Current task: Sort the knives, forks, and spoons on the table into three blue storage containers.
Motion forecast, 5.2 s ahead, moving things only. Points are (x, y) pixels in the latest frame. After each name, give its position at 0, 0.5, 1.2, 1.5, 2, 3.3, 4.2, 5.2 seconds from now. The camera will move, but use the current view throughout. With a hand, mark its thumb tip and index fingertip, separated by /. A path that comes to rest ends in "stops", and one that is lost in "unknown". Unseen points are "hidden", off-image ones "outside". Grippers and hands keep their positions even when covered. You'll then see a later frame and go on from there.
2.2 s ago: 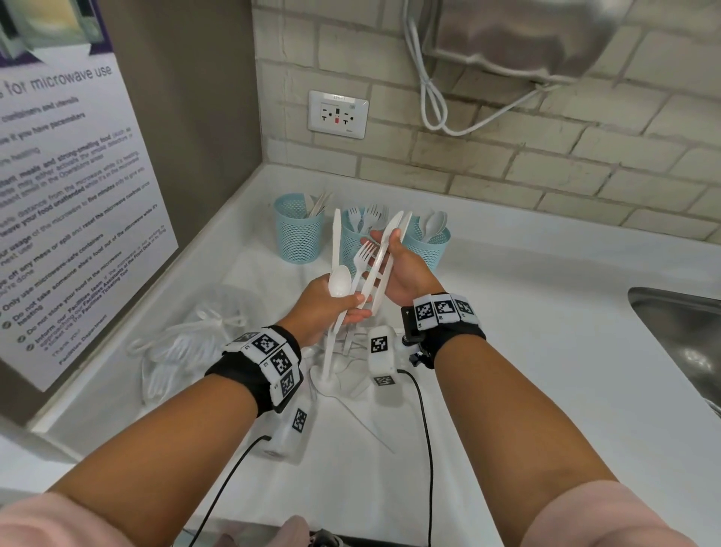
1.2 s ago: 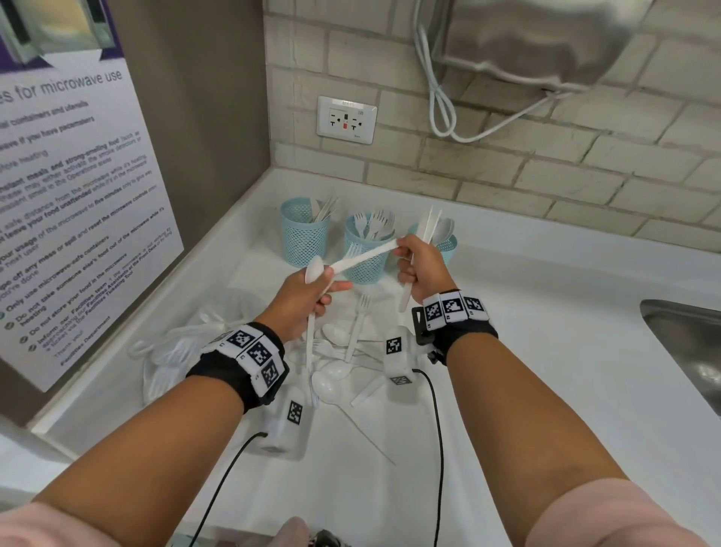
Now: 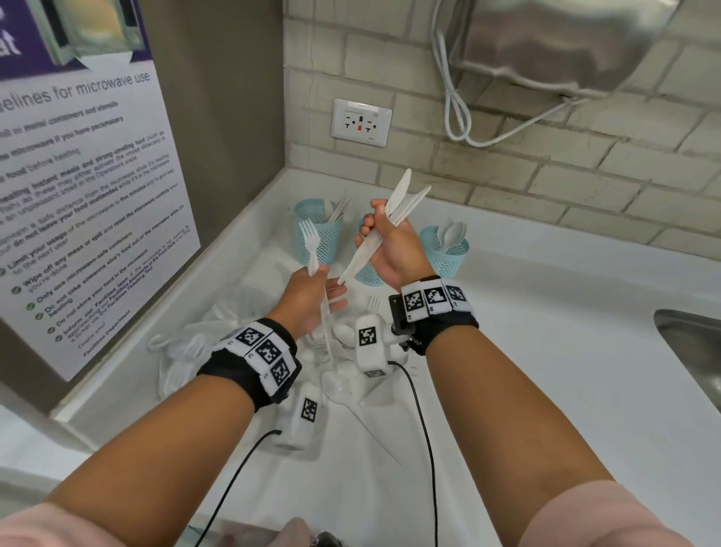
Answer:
bunch of white plastic knives: (383, 231) (349, 227) (331, 186) hidden hidden hidden hidden hidden
white plastic knife: (380, 220) (347, 217) hidden hidden hidden hidden hidden hidden
white plastic fork: (314, 262) (296, 257) (282, 240) (283, 241) (318, 246) hidden hidden hidden
white plastic spoon: (323, 310) (312, 295) (284, 287) (285, 287) (304, 288) (362, 299) (452, 230) hidden
left hand: (328, 265)/(334, 267) (310, 254)/(318, 252) (298, 247)/(291, 233) (300, 247)/(296, 236) (317, 245)/(331, 243) (336, 219)/(383, 246) (335, 323)/(306, 321) (344, 334)/(323, 325)
right hand: (377, 209)/(371, 207) (328, 225)/(326, 238) (312, 189)/(315, 196) (317, 196)/(325, 188) (336, 175)/(338, 186) (365, 245)/(368, 256) (459, 221)/(458, 216) (376, 345)/(400, 337)

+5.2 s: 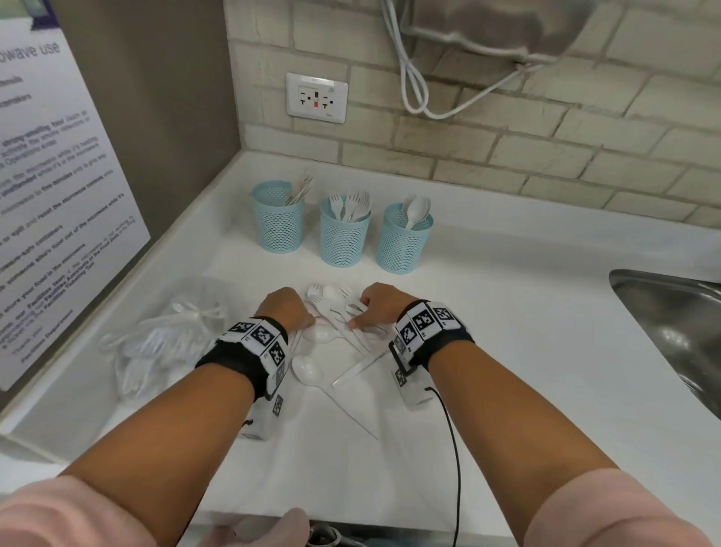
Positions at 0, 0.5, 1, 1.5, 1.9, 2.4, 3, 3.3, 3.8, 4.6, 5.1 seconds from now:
bunch of white plastic forks: hidden hidden (342, 261) (336, 269) (330, 270) (336, 274) (404, 171) (355, 208) hidden hidden hidden
bunch of white plastic spoons: hidden (350, 301) (338, 274) (322, 281) (316, 281) (317, 288) (302, 274) (299, 272) (306, 280) (327, 278) (432, 205)
left hand: (313, 317)/(292, 310) (298, 309)/(289, 303) (305, 283)/(313, 281) (329, 270)/(338, 270) (322, 266)/(337, 270) (327, 273)/(344, 271) (310, 257)/(320, 254) (309, 249)/(319, 252) (319, 263)/(336, 259) (328, 231)/(354, 269) (323, 271)/(326, 278)
right hand: (347, 325)/(369, 315) (359, 303)/(369, 301) (343, 278)/(339, 275) (325, 281)/(322, 281) (326, 269)/(327, 294) (336, 251)/(335, 244) (403, 161)/(400, 157) (363, 201)/(367, 204) (310, 228)/(315, 233) (338, 244)/(325, 233) (465, 191)/(455, 174)

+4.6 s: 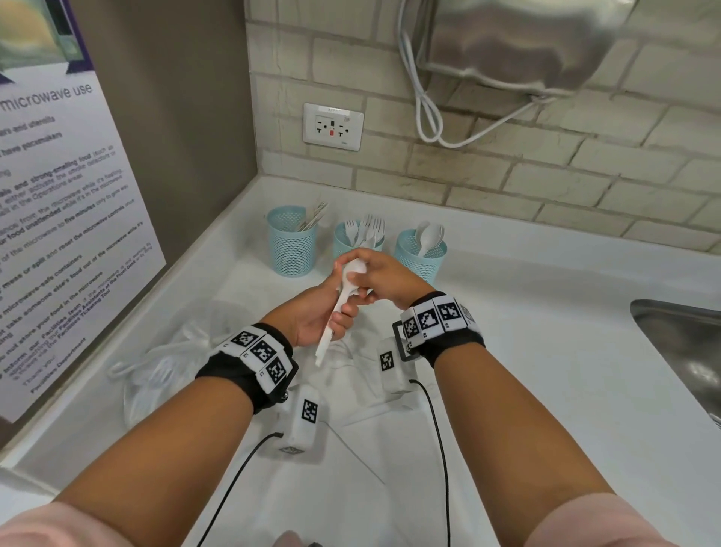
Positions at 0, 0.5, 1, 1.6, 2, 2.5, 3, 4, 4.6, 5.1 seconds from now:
bunch of white plastic spoons: (339, 307) (447, 233) hidden hidden hidden hidden hidden hidden hidden hidden
white plastic fork: (372, 413) (372, 413) (372, 413) (372, 413) (372, 413) (372, 413) (380, 382) (349, 341) (355, 319) (357, 306)
handful of white plastic spoons: hidden hidden hidden hidden (345, 344) (372, 342) (385, 334) (332, 331) (335, 322) (333, 316)
left hand: (341, 259)/(367, 299) (335, 299)/(338, 305) (341, 367)/(314, 347) (317, 385)/(311, 372) (324, 339)/(326, 339) (374, 346)/(368, 346) (366, 387)/(351, 373) (344, 317)/(350, 320) (346, 303)/(352, 313) (349, 308)/(351, 309)
right hand: (351, 272)/(338, 261) (480, 220)/(470, 203) (391, 249)/(388, 244) (349, 348)/(364, 343) (365, 334)/(382, 335) (372, 370)/(388, 354) (397, 358)/(406, 351) (327, 330)/(330, 361) (351, 295)/(347, 305) (357, 290)/(357, 302)

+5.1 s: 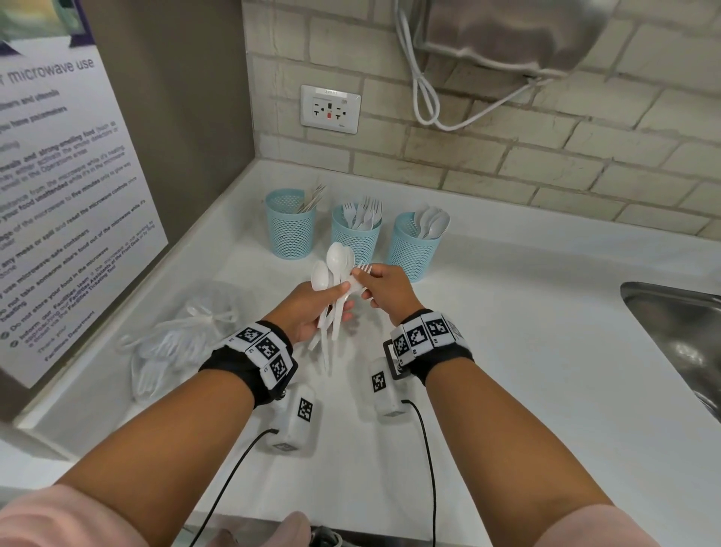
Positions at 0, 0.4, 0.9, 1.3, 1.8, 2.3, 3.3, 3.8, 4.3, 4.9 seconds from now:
white plastic fork: (356, 282) (383, 210) (362, 212) hidden hidden hidden hidden hidden hidden hidden
handful of white plastic spoons: (332, 295) (309, 276) (302, 268) (303, 271) (310, 278) (321, 273) (309, 275) (324, 281) (324, 279) (323, 289)
left hand: (348, 287)/(350, 288) (321, 260)/(325, 267) (313, 257)/(318, 257) (318, 259)/(322, 255) (318, 266)/(326, 269) (332, 266)/(333, 264) (329, 253)/(329, 259) (329, 252)/(344, 264) (333, 256)/(347, 267) (320, 236)/(347, 275)
right hand: (355, 270)/(356, 282) (420, 189)/(415, 179) (370, 214)/(365, 203) (330, 208)/(339, 194) (349, 241)/(340, 235) (343, 229)/(346, 247) (341, 204)/(347, 197) (348, 242)/(337, 234) (353, 244)/(343, 236) (336, 238)/(324, 238)

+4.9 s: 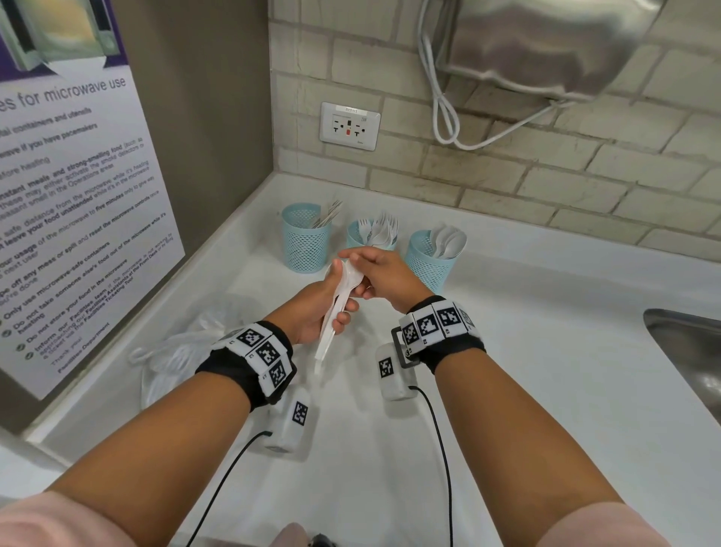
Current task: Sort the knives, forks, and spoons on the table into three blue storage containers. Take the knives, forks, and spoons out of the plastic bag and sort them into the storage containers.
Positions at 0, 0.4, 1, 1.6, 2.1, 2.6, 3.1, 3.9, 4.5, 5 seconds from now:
clear plastic bag of cutlery: (182, 352) (182, 352) (182, 352) (182, 352) (220, 358) (246, 359) (289, 327) (368, 350) (368, 350) (369, 339)
handful of white plastic spoons: (336, 307) (339, 307) (363, 292) (446, 235) hidden hidden hidden hidden hidden hidden
left hand: (336, 253)/(362, 293) (326, 239)/(354, 300) (355, 282)/(366, 311) (261, 311)/(234, 293) (234, 347)/(203, 326) (270, 312)/(235, 292) (292, 285)/(289, 276) (350, 264)/(363, 255) (377, 313)/(370, 311) (356, 293)/(347, 295)
right hand: (352, 255)/(339, 254) (336, 279)/(335, 268) (376, 276)/(378, 262) (466, 231)/(462, 213) (438, 233)/(436, 214) (428, 227)/(417, 212) (404, 252)/(393, 244) (380, 298)/(384, 299) (406, 273)/(404, 245) (399, 307)/(407, 312)

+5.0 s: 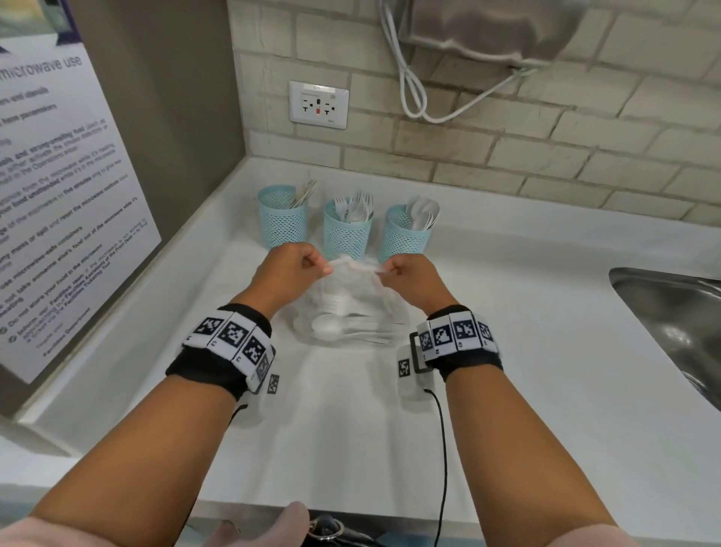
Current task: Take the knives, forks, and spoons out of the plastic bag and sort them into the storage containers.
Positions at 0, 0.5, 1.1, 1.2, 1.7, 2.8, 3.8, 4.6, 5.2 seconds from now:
clear plastic bag of cutlery: (349, 307) (351, 297) (343, 287) (339, 288) (340, 295) (338, 287) (344, 298) (341, 302) (334, 302)
left hand: (335, 267)/(327, 269) (347, 229)/(340, 242) (288, 182)/(307, 182) (291, 178)/(312, 179) (306, 254)/(289, 260) (289, 234)/(264, 245) (272, 267)/(276, 261) (283, 269)/(284, 270) (273, 267)/(277, 268)
right hand: (378, 278)/(386, 281) (370, 237)/(365, 239) (342, 201)/(324, 220) (329, 240)/(327, 256) (394, 260)/(392, 254) (406, 216)/(406, 226) (388, 270)/(396, 270) (396, 277)/(393, 269) (403, 273)/(400, 277)

